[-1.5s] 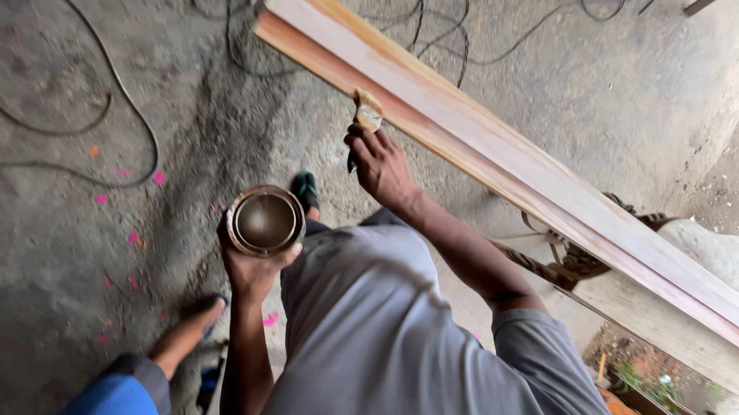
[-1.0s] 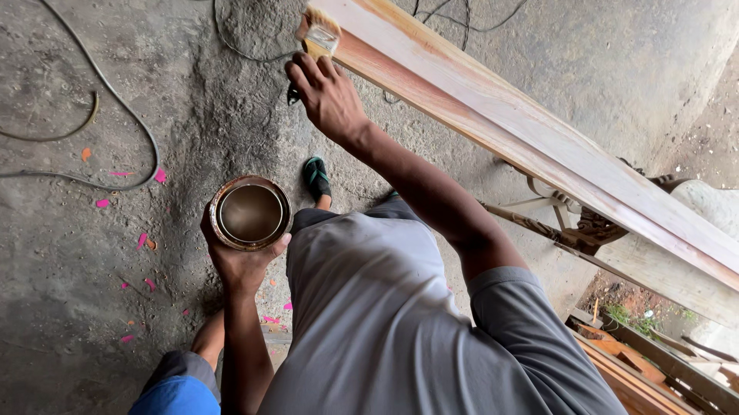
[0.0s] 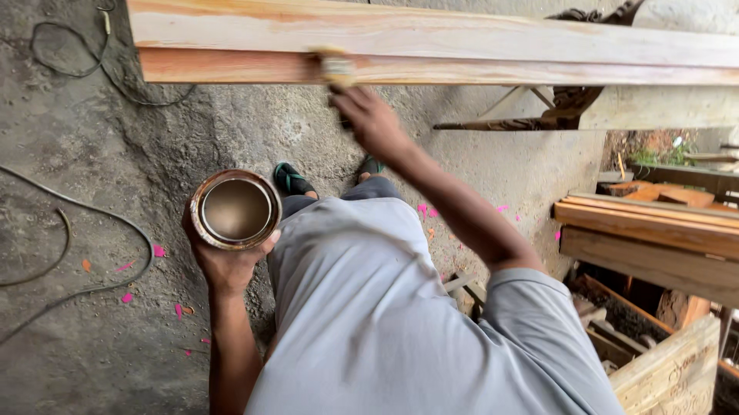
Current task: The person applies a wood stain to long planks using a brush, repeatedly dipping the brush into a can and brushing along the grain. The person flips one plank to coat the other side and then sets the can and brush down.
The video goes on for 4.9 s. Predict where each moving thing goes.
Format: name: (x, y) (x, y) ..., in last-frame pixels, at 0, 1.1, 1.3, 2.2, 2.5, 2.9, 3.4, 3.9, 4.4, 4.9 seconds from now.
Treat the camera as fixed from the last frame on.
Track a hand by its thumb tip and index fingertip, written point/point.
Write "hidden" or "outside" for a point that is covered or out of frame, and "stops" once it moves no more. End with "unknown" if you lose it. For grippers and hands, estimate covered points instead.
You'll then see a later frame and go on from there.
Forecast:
green and yellow stain can: (234, 210) (285, 185) (302, 185) (359, 139) (354, 139) (363, 138) (376, 142) (414, 157) (444, 177) (429, 168)
yellow-handled paintbrush: (338, 81) (377, 93) (479, 79) (413, 104) (532, 108) (476, 126) (424, 140) (607, 124) (615, 83) (507, 172)
left hand: (277, 232)/(211, 192) (322, 220)/(251, 162) (337, 223)/(268, 166) (369, 192)/(337, 95) (360, 193)/(333, 92) (365, 191)/(351, 88) (375, 191)/(369, 95) (432, 205)/(393, 127) (460, 208)/(423, 149) (444, 199)/(402, 150)
right hand: (352, 118)/(333, 99) (386, 123)/(375, 112) (479, 103)/(474, 91) (415, 113)/(424, 120) (534, 100)/(532, 111) (484, 128)/(483, 133) (427, 145)/(434, 145) (610, 129)/(609, 132) (632, 89)/(637, 78) (526, 176)/(526, 157)

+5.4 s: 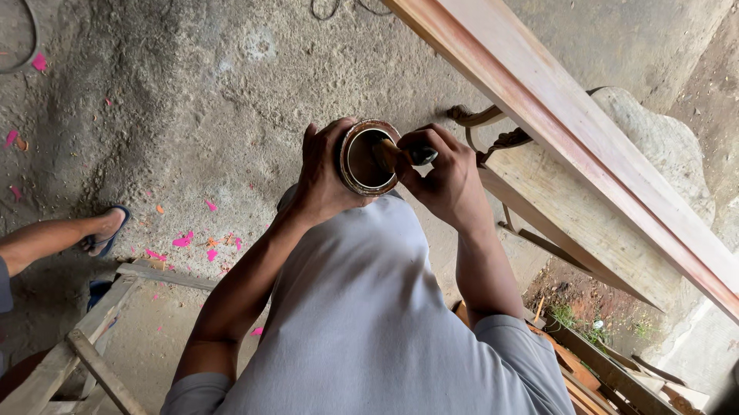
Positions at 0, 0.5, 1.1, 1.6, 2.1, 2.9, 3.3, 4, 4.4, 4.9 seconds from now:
green and yellow stain can: (369, 158) (337, 148) (296, 125) (242, 63) outside outside outside outside outside outside
yellow-handled paintbrush: (398, 156) (394, 137) (406, 116) (419, 127) (469, 153) (432, 135) (475, 159) (444, 139) (435, 117) (340, 54)
left hand: (378, 197)/(349, 124) (346, 189)/(307, 118) (328, 158)/(266, 95) (283, 113)/(223, 32) (267, 44)/outside outside (212, 4)/outside (197, 23)/outside (185, 28)/outside (199, 33)/outside
right hand: (391, 161)/(401, 148) (401, 138)/(406, 126) (419, 125)/(419, 113) (430, 133)/(432, 128) (472, 159)/(476, 157) (439, 143)/(444, 142) (482, 160)/(482, 160) (450, 141)/(454, 143) (442, 116)/(445, 116) (342, 57)/(347, 51)

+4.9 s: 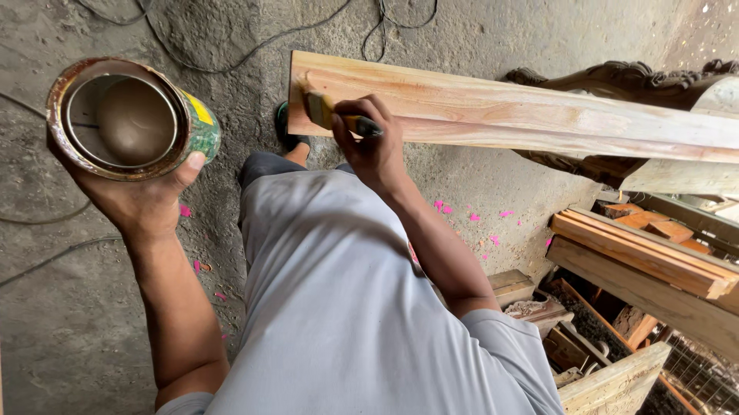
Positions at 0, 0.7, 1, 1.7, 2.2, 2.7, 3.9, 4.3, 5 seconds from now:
green and yellow stain can: (132, 121) (127, 113) (122, 94) (246, 26) (404, 31) (603, 66) (597, 43) (583, 56) (587, 52)
yellow-handled paintbrush: (335, 116) (313, 111) (394, 112) (496, 156) (548, 169) (618, 171) (562, 190) (605, 173) (618, 153)
left hand: (195, 163)/(90, 109) (187, 160)/(82, 105) (180, 143)/(67, 80) (276, 75)/outside (417, 93)/outside (572, 119)/(632, 4) (556, 103)/(597, 4) (549, 110)/(592, 13) (559, 108)/(593, 12)
right hand: (338, 119)/(341, 111) (314, 119)/(320, 108) (397, 120)/(404, 110) (499, 151)/(501, 154) (553, 165)/(552, 167) (627, 167)/(623, 169) (549, 199)/(571, 186) (588, 178)/(608, 173) (613, 152)/(619, 152)

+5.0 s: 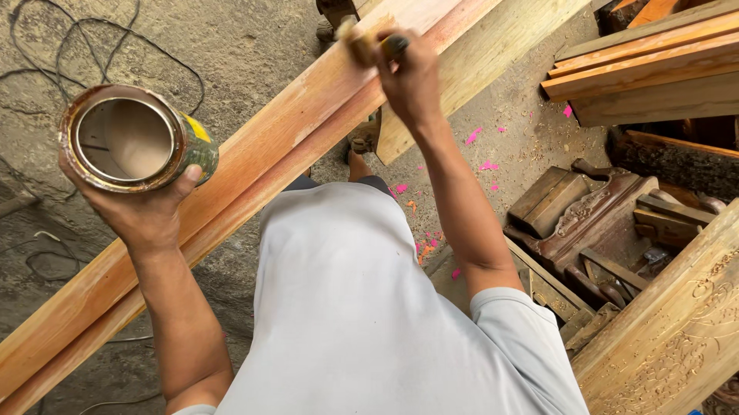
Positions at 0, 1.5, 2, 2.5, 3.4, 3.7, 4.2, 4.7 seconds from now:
green and yellow stain can: (135, 141) (139, 126) (175, 116) (234, 131) (233, 131) (232, 118) (186, 105) (228, 154)
yellow-handled paintbrush: (372, 48) (257, 185) (330, 113) (262, 162) (228, 131) (298, 128) (459, 1) outside
left hand: (196, 177)/(77, 141) (209, 166)/(94, 126) (228, 161)/(117, 103) (270, 172)/(179, 94) (266, 174)/(181, 87) (270, 161)/(179, 76) (247, 126)/(133, 100) (239, 184)/(209, 163)
right hand: (366, 55)/(371, 47) (271, 204)/(261, 189) (329, 118)/(331, 106) (261, 159)/(263, 145) (217, 132)/(223, 115) (299, 126)/(306, 117) outside outside

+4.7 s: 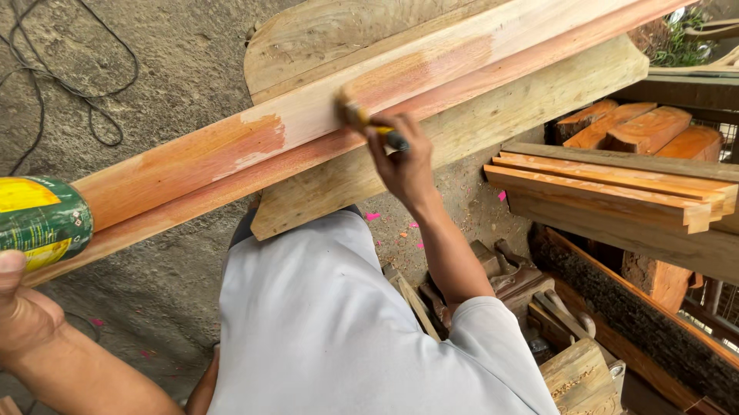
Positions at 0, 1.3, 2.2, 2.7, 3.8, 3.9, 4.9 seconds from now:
green and yellow stain can: (32, 222) (62, 245) (197, 191) (199, 196) (133, 255) (132, 252) (143, 277)
yellow-handled paintbrush: (367, 123) (326, 60) outside outside (207, 112) (239, 110) (221, 84)
left hand: (23, 260)/(5, 225) (104, 260)/(45, 247) (210, 250)/(181, 224) (215, 251)/(188, 228) (173, 259)/(98, 263) (170, 259)/(98, 259) (192, 276)/(106, 274)
right hand: (390, 131)/(390, 124) (334, 60)/(337, 52) outside outside (217, 131)/(209, 112) (260, 125)/(249, 107) (229, 79)/(231, 65)

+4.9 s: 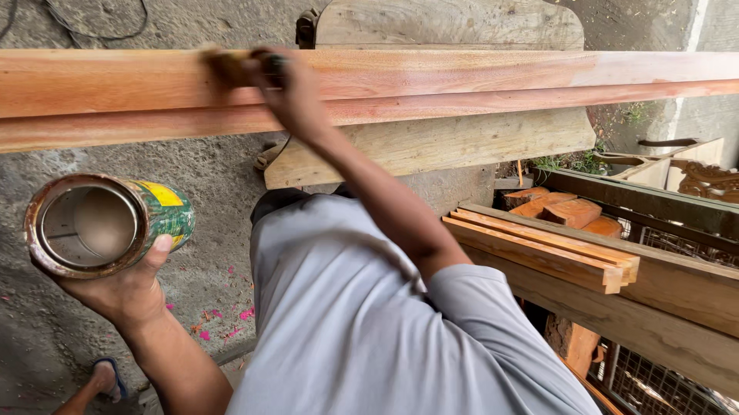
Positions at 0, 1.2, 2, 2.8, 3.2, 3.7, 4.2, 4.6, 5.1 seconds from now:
green and yellow stain can: (107, 224) (236, 159) (365, 114) (480, 123) (505, 131) (512, 127) (501, 157) (479, 170) (478, 177)
yellow-handled paintbrush: (242, 69) (388, 125) (480, 114) (535, 69) (623, 73) (637, 95) (584, 92) (628, 72) (583, 61)
left hand: (165, 236)/(61, 210) (251, 181)/(204, 141) (387, 148)/(329, 98) (489, 152)/(469, 120) (513, 157)/(498, 125) (520, 157)/(504, 125) (517, 174)/(483, 152) (500, 182)/(454, 162) (507, 189)/(449, 171)
right hand: (253, 68)/(257, 57) (385, 141)/(392, 118) (481, 127)/(486, 118) (538, 78)/(542, 71) (620, 72)/(631, 62) (635, 87)/(633, 88) (584, 94)/(583, 92) (627, 71)/(627, 72) (585, 61)/(585, 60)

